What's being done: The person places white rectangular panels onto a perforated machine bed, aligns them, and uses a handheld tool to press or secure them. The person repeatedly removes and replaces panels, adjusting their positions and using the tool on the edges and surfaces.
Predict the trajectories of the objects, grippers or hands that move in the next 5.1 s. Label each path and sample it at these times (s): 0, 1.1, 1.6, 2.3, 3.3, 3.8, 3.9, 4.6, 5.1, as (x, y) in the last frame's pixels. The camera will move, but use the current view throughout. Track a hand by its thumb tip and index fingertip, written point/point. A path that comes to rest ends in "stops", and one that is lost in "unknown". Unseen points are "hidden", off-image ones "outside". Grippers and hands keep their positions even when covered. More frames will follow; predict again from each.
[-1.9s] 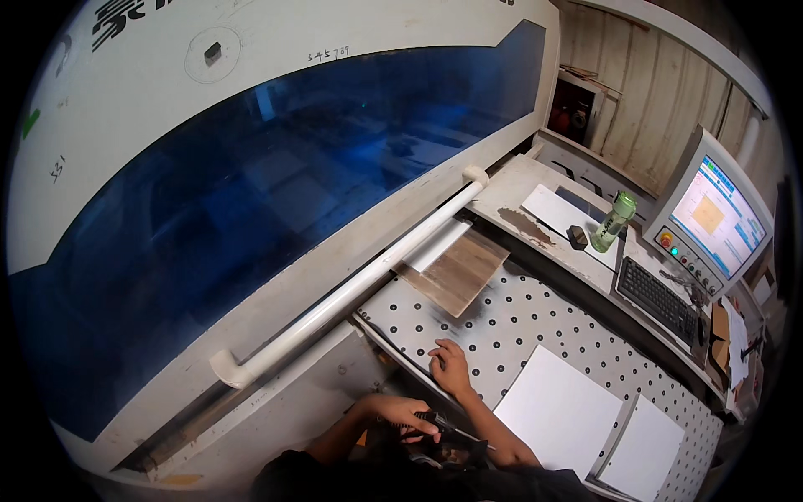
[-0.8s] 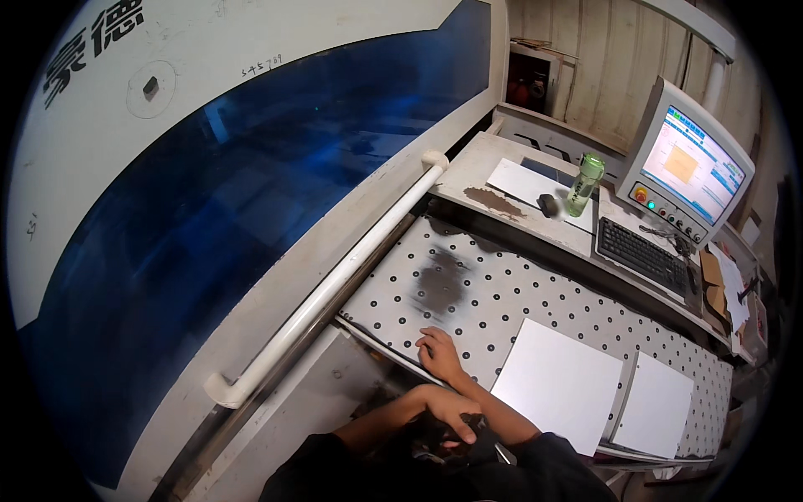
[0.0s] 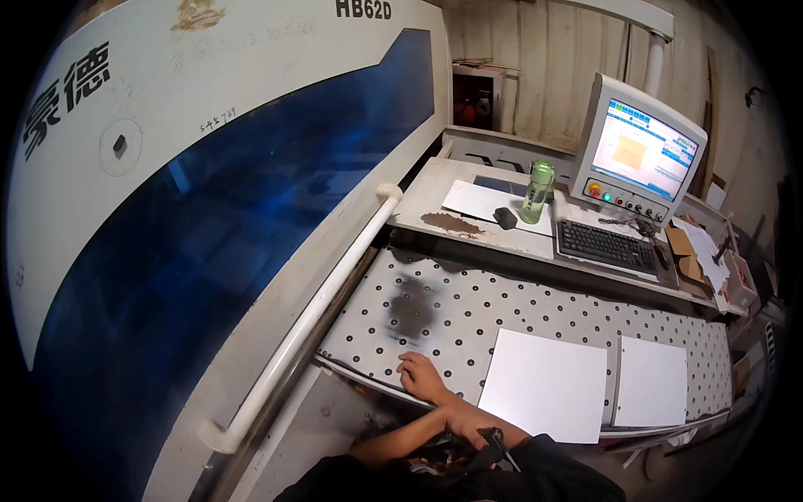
black air blow gun: (493, 439) (478, 437) (424, 422) (542, 371) (495, 385) (504, 373) (493, 371) (337, 360) (369, 304)
white rectangular panel: (384, 271) (384, 271) (384, 271) (384, 271) (394, 283) (416, 332) stops
left hand: (483, 454)/(491, 463) (468, 452)/(471, 455) (432, 433)/(430, 438) (518, 384)/(516, 345) (422, 326)/(418, 308) (448, 396)/(444, 370) (463, 403)/(456, 369) (344, 363)/(348, 373) (376, 305)/(379, 314)
right hand: (405, 374)/(401, 370) (414, 369)/(407, 369) (509, 377)/(503, 381) (524, 373)/(535, 367) (483, 396)/(486, 384) (490, 379)/(498, 370) (479, 377)/(486, 368) (506, 369)/(502, 371) (507, 369)/(501, 371)

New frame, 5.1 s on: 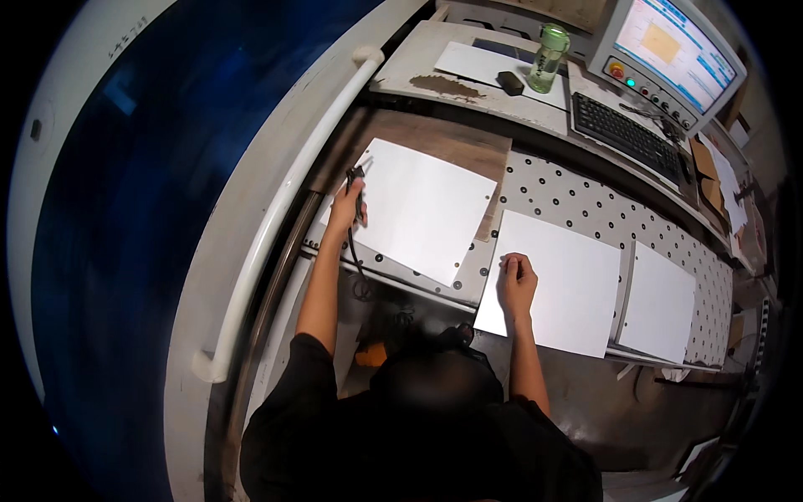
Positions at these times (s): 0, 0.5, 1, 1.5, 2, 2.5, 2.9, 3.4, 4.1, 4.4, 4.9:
black air blow gun: (355, 182) (442, 291) (336, 284) (230, 302) (242, 308) stops
white rectangular panel: (415, 210) (415, 210) (415, 210) (415, 210) (415, 210) (426, 207) (479, 247) (588, 301) (644, 306) (661, 305) (661, 305)
left hand: (362, 182)/(368, 193) (440, 300)/(451, 304) (342, 290)/(340, 298) (246, 288)/(206, 288) (373, 224)/(357, 199) (352, 208)/(341, 192) (390, 255)/(383, 239) (499, 311)/(509, 294) (438, 273)/(435, 248) unknown
right hand: (513, 258)/(506, 259) (519, 264)/(495, 264) (523, 262)/(499, 265) (518, 261)/(497, 268) (455, 285)/(466, 265) (460, 260)/(463, 252) (521, 286)/(519, 285) (639, 328)/(650, 324) (597, 298)/(618, 289) (623, 304)/(640, 294) unknown

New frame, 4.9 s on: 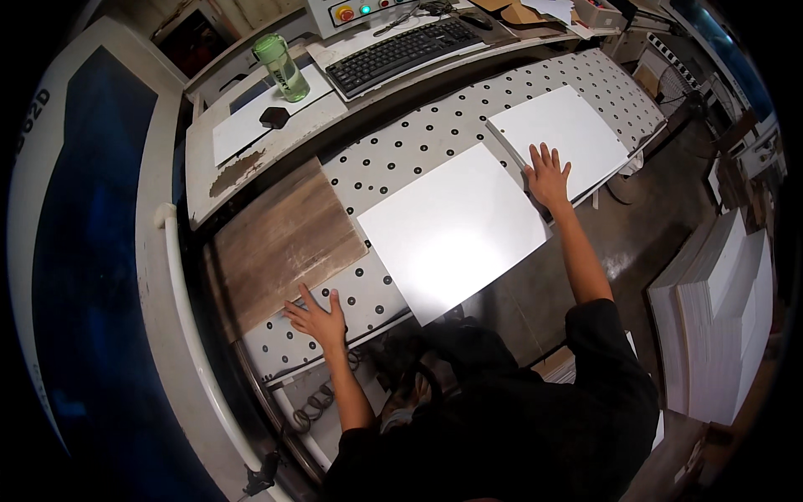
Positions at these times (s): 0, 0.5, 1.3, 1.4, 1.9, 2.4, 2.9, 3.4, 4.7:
white rectangular panel: (452, 231) (448, 230) (453, 231) (452, 232) (420, 258) (283, 280) (232, 273) (223, 268) (225, 272)
brown wood-grain board: (286, 246) (269, 249) (260, 258) (268, 249) stops
left hand: (334, 293)/(300, 286) (295, 290)/(264, 290) (280, 310)/(258, 308) (319, 317)/(301, 310) (407, 329)/(380, 309) (304, 315)/(271, 307) (283, 281)/(258, 277) (260, 280)/(237, 275) (252, 301)/(231, 319)

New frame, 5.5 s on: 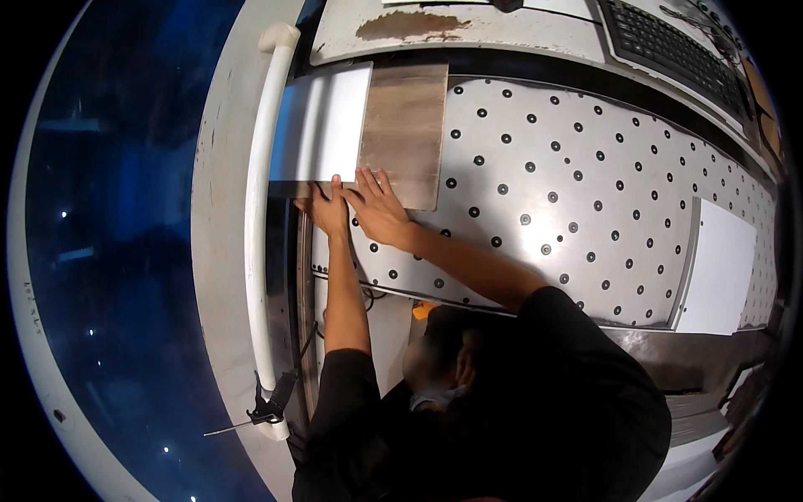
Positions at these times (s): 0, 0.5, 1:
left hand: (337, 174)/(308, 180) (341, 173)/(311, 177) (341, 165)/(326, 173)

